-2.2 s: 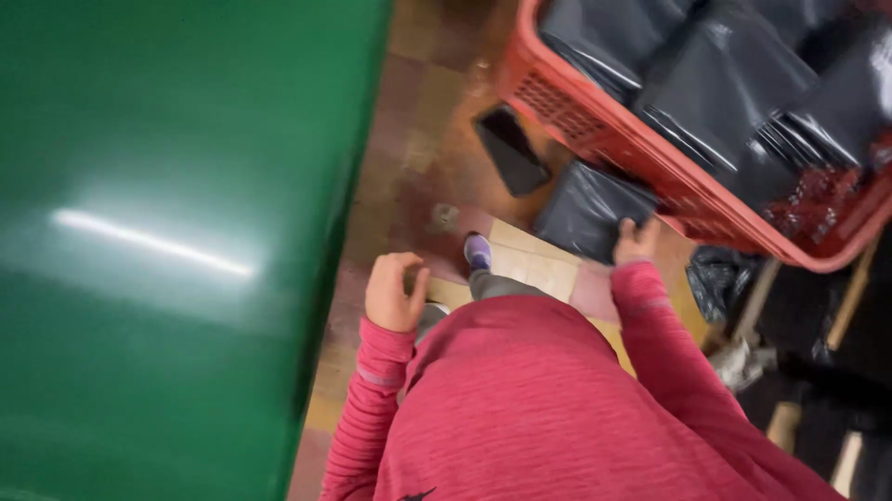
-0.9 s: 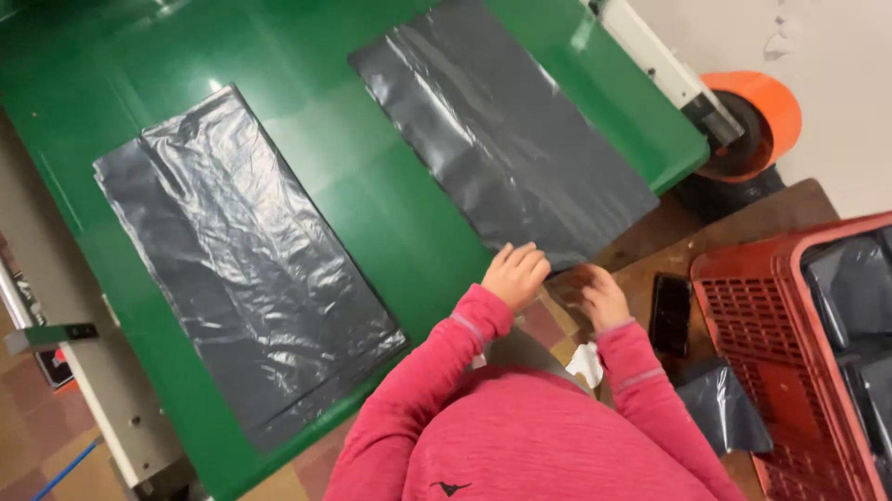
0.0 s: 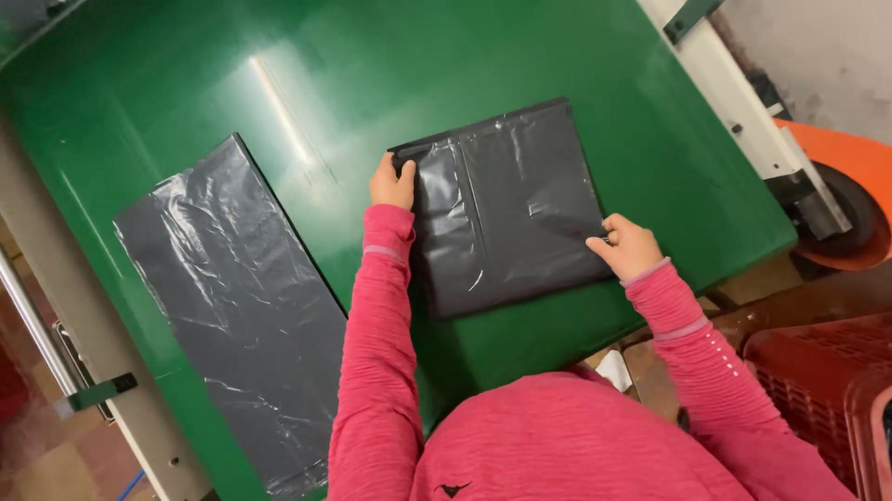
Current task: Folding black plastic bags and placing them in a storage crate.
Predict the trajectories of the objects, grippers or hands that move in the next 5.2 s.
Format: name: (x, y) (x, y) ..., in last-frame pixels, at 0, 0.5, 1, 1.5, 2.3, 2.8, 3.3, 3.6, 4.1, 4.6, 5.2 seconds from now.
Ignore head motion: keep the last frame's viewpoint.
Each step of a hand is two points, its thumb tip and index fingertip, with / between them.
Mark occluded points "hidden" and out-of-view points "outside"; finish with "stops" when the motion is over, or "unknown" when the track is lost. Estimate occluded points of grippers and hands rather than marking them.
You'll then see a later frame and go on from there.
black plastic bag: (502, 209) (527, 205) (528, 253) (534, 310) (553, 357) (513, 423) stops
black plastic bag: (237, 313) (237, 313) (237, 313) (237, 313) (237, 313) (237, 313) (301, 348) (307, 390) (309, 394) (316, 390) (296, 384)
left hand: (413, 162)/(396, 152) (523, 219)/(511, 195) (428, 216)/(471, 204) (481, 337)/(450, 300) (525, 325)/(508, 308) (356, 486)/(302, 436) outside/(308, 483) outside outside outside outside
right hand: (591, 242)/(606, 233) (580, 143)/(601, 88) (584, 208)/(582, 204) (591, 305)/(580, 284) (589, 365)/(585, 342) (386, 497)/(365, 435) (388, 452)/(377, 451) outside outside outside/(357, 472) outside

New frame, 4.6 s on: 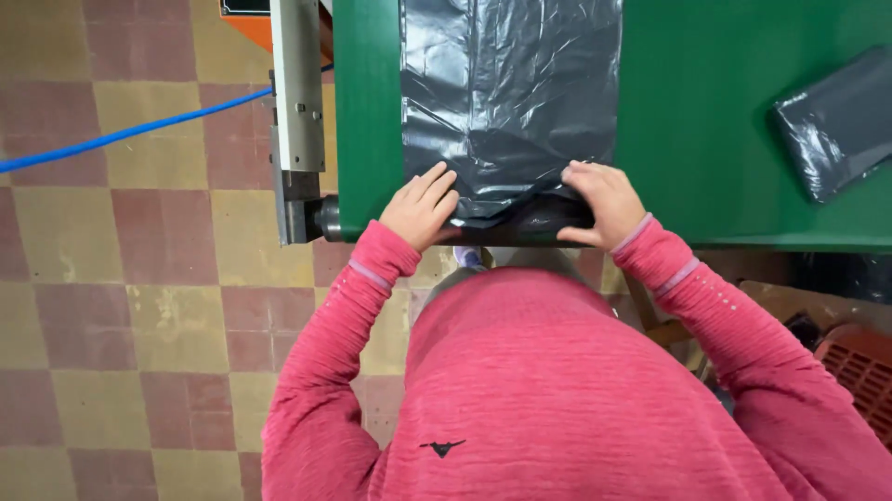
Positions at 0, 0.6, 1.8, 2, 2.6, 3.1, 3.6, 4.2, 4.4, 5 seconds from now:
black plastic bag: (839, 125) (839, 125) (839, 125) (839, 125) (839, 125) (839, 125) (811, 218) outside outside outside
black plastic bag: (509, 109) (502, 88) (495, 153) (489, 168) (530, 193) (542, 170) (652, 178) (835, 251) (878, 303) outside
left hand: (449, 226)/(454, 196) (448, 224)/(455, 212) (465, 114)/(449, 96) (405, 114)/(434, 106) (484, 242)/(473, 242) (543, 148)/(519, 132) (646, 169)/(676, 143) (853, 281)/(859, 268) (861, 309)/(861, 300) outside
right hand: (561, 228)/(571, 170) (546, 245)/(552, 193) (531, 79)/(529, 52) (553, 175)/(545, 164) (483, 264)/(477, 252) (569, 195)/(566, 187) (818, 234)/(793, 239) outside outside outside

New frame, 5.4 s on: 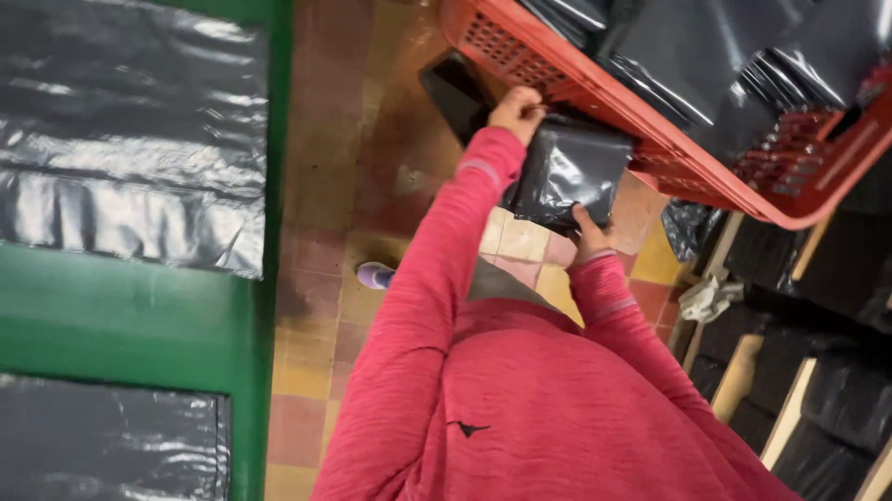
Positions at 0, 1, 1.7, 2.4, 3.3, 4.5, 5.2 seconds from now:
black plastic bag: (571, 174) (456, 142) stops
black plastic bag: (132, 136) outside outside (9, 131) (185, 173) (111, 296) (111, 296)
black plastic bag: (114, 440) (114, 440) (114, 440) (114, 440) (114, 440) (18, 486) outside
left hand: (539, 109)/(537, 99) (154, 258)/(143, 246) outside (80, 226)/(109, 177) (168, 176)/(192, 192) (205, 446)/(161, 452) outside
right hand: (579, 206)/(588, 198) (251, 95)/(234, 87) (68, 28)/outside (166, 64)/(147, 72) (278, 161)/(275, 158) (205, 435)/(129, 438) (185, 445)/(160, 457)

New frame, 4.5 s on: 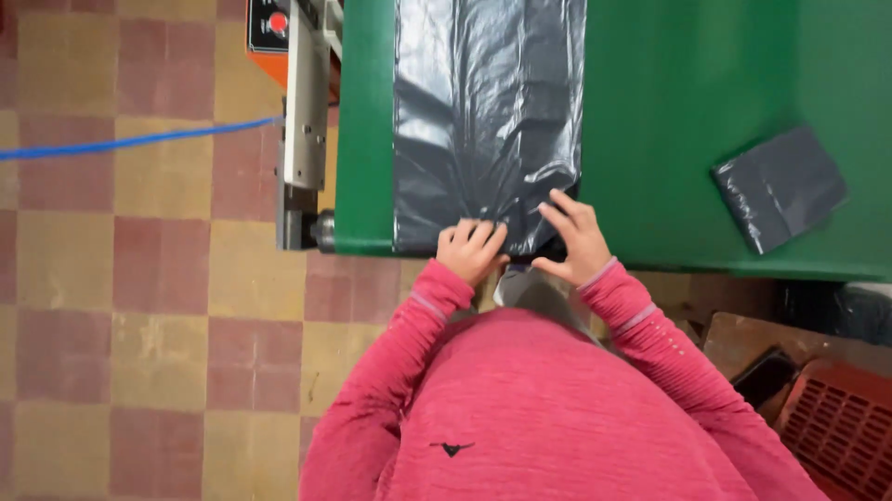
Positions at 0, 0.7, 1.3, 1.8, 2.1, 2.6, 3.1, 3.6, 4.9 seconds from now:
black plastic bag: (779, 188) (779, 188) (779, 188) (779, 188) (779, 188) (779, 188) (779, 188) outside outside
black plastic bag: (486, 125) (511, 139) (497, 147) (492, 132) (502, 129) (522, 180) (545, 184) (801, 163) hidden
left hand: (505, 258)/(504, 226) (434, 261)/(441, 245) (444, 32)/(431, 28) (406, 33)/(450, 48) (437, 102)/(419, 78) (497, 211)/(495, 205) (554, 154)/(540, 141) (859, 168)/(840, 157) outside
right hand: (537, 263)/(544, 206) (601, 282)/(603, 271) (565, 42)/(584, 27) (562, 77)/(560, 61) (566, 129)/(563, 119) (507, 230)/(495, 212) (576, 201)/(569, 198) outside outside

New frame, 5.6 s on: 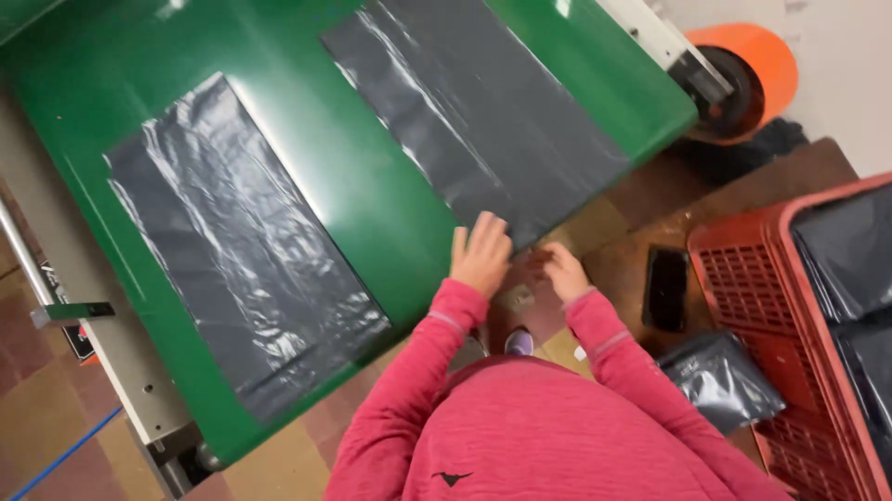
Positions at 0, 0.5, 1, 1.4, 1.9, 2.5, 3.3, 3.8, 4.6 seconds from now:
black plastic bag: (474, 111) (438, 164) (436, 166) (437, 138) (425, 148) (405, 145) (402, 217) (245, 317) (245, 317)
black plastic bag: (244, 248) (244, 248) (244, 248) (244, 248) (244, 248) (244, 248) (244, 248) (244, 248) (180, 271)
left hand: (505, 262)/(503, 235) (426, 240)/(425, 230) (334, 119)/(326, 118) (339, 90)/(324, 72) (356, 154)/(388, 143) (387, 224)/(378, 205) (435, 191)/(422, 175) (202, 346)/(191, 305) (242, 360)/(235, 342)
right hand: (545, 265)/(539, 248) (572, 233)/(570, 193) (513, 188)/(530, 172) (466, 54)/outside (501, 123)/(492, 113) (455, 194)/(445, 171) (501, 225)/(498, 224) (319, 311)/(316, 287) (250, 333)/(263, 279)

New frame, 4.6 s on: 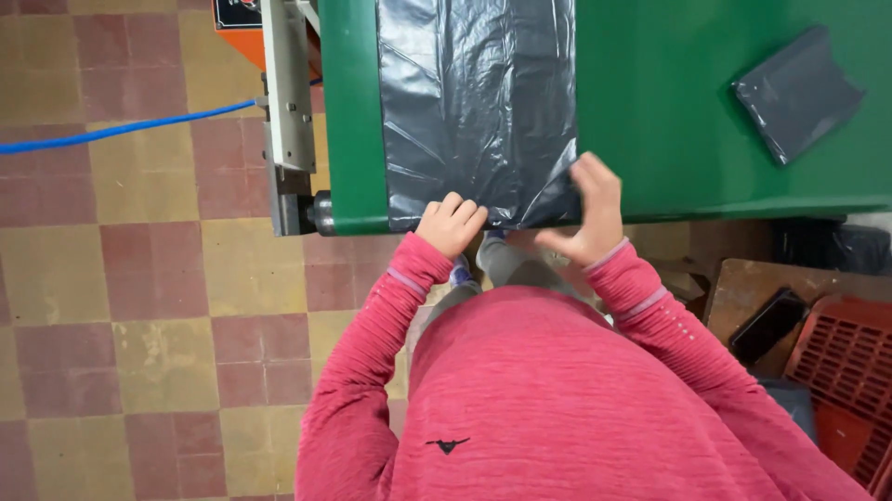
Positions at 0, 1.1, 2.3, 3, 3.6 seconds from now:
black plastic bag: (797, 95) (797, 95) (797, 95) (797, 95) outside
black plastic bag: (479, 111) (502, 181) (528, 184) (556, 179) (876, 54)
left hand: (474, 229)/(479, 209) (425, 103)/(413, 94) (485, 247)/(478, 246) (559, 157)/(533, 154) outside/(859, 48)
right hand: (550, 209)/(592, 154) (555, 108)/(565, 69) (498, 263)/(485, 238) (582, 202)/(576, 196) outside

